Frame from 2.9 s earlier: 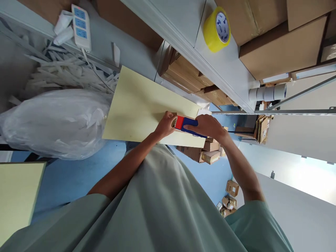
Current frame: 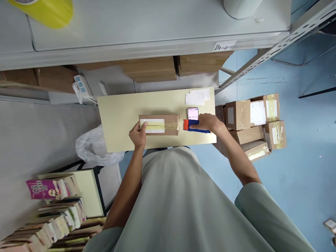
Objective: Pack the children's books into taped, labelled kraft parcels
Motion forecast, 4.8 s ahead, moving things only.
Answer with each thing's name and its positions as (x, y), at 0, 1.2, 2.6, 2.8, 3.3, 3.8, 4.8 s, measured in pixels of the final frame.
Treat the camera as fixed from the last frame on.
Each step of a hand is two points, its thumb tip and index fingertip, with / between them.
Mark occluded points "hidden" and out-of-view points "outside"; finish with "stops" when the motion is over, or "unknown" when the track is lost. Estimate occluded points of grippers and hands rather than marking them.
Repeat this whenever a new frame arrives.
small kraft cardboard parcel: (160, 125) (157, 129) (127, 135) (128, 135) (129, 134) (130, 132) (132, 136)
orange and blue tape dispenser: (196, 126) (180, 124) (171, 144) (172, 142) (168, 136) (167, 136) (165, 139)
left hand: (145, 123)/(146, 126) (142, 127)/(143, 131) (141, 133)/(139, 123) (142, 133)/(140, 123) (143, 128)/(138, 118) (141, 126)/(139, 116) (144, 131)/(147, 123)
right hand: (190, 128)/(199, 126) (176, 122)/(181, 129) (166, 151)/(175, 143) (167, 149)/(175, 140) (164, 144)/(169, 135) (163, 143)/(169, 132) (162, 146)/(167, 137)

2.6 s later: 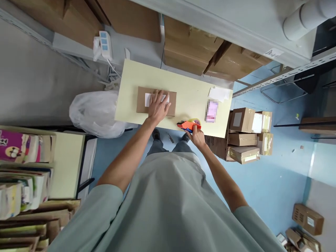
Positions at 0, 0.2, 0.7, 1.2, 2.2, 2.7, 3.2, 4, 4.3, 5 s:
small kraft cardboard parcel: (156, 102) (159, 103) (159, 105) (156, 105) (159, 110) (164, 106) (167, 105) (158, 107) (166, 106) (167, 106)
orange and blue tape dispenser: (189, 126) (190, 125) (187, 119) (186, 118) (183, 121) (175, 128) (193, 115) (183, 114) (171, 123) (181, 118)
left hand: (171, 104)/(171, 94) (173, 104)/(170, 95) (174, 100)/(169, 90) (170, 98)/(170, 89) (174, 103)/(177, 98) (175, 109)/(178, 107) (175, 109)/(176, 108) (163, 92)/(158, 87) (176, 106)/(177, 101) (175, 107)/(179, 101)
right hand: (185, 130)/(191, 127) (186, 129)/(191, 124) (182, 125)/(186, 119) (182, 124)/(187, 116) (179, 127)/(183, 120) (174, 132)/(175, 128) (190, 118)/(193, 115) (185, 117)/(182, 114) (172, 127)/(169, 127) (185, 122)/(181, 119)

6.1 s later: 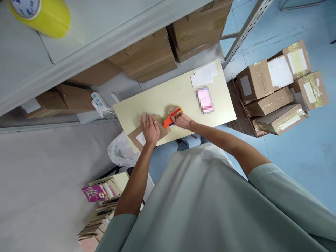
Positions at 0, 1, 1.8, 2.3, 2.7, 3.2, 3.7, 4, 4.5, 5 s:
small kraft cardboard parcel: (148, 134) (146, 125) (142, 128) (133, 138) (133, 138) (142, 127) (143, 127) (143, 130) (151, 131) (153, 128)
orange and blue tape dispenser: (173, 117) (179, 110) (173, 113) (171, 45) outside outside stops
left hand: (155, 121)/(151, 114) (166, 130)/(164, 121) (165, 129)/(162, 118) (165, 90)/(158, 67) (131, 57)/(106, 9) (138, 128)/(128, 122) (133, 106)/(136, 112) (126, 108)/(133, 118) (137, 132)/(142, 132) (147, 127)/(143, 128)
right hand: (177, 120)/(173, 117) (179, 115)/(179, 110) (171, 118)/(173, 116) (162, 61)/(170, 52) outside (159, 59)/(159, 44) (166, 124)/(164, 128) (169, 125)/(166, 124) (172, 124)/(172, 123) (161, 123)/(172, 123)

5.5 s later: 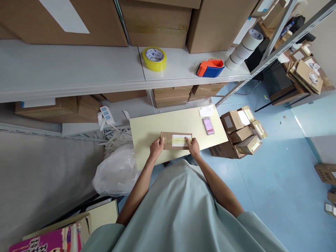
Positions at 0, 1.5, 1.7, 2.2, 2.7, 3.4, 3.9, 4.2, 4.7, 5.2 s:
small kraft cardboard parcel: (176, 141) (184, 125) stops
white shipping label: (206, 112) (206, 112) (206, 112) (206, 112) (204, 110) (208, 107) (207, 107) (209, 105) (204, 109) (201, 109)
left hand: (163, 138)/(164, 143) (176, 137)/(174, 137) (171, 140)/(168, 137) (199, 116)/(196, 109) (200, 114)/(197, 110) (203, 108)/(202, 109) (200, 109)/(199, 108) (206, 104)/(202, 107) (200, 106)/(199, 108) (197, 106)/(196, 107)
right hand: (186, 137)/(190, 142) (196, 133)/(195, 125) (197, 134)/(194, 128) (210, 113)/(209, 114) (210, 112)/(209, 113) (215, 106)/(212, 109) (214, 105)/(211, 109) (214, 105)/(212, 108) (207, 108)/(205, 109) (201, 107)/(204, 109)

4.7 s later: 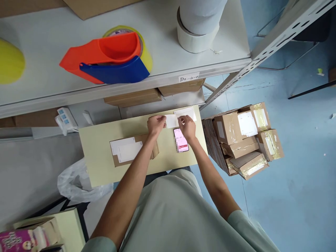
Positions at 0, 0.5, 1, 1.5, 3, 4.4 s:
white shipping label: (172, 121) (169, 119) (168, 119) (167, 120) (127, 192) (24, 249)
left hand: (165, 117)/(167, 118) (161, 116)/(162, 116) (159, 115)/(160, 117) (155, 118)/(157, 121) (86, 212)/(106, 193) outside
right hand: (178, 118)/(178, 119) (175, 112)/(179, 117) (174, 113)/(179, 116) (174, 112)/(179, 116) (149, 181)/(151, 182) outside

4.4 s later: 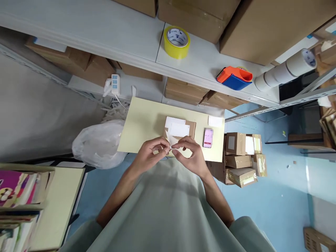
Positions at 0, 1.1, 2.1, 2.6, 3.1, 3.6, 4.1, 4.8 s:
white shipping label: (172, 141) (131, 143) (165, 145) (172, 142) (186, 140) (188, 135) (188, 136) (185, 141)
left hand: (170, 148)/(169, 152) (126, 147)/(127, 151) unknown
right hand: (172, 151)/(170, 149) (138, 147)/(139, 150) (172, 146)/(173, 151) (176, 146)/(174, 148) (177, 149)/(176, 149) (201, 142)/(199, 143) (200, 141)/(198, 143) (197, 145)/(195, 147)

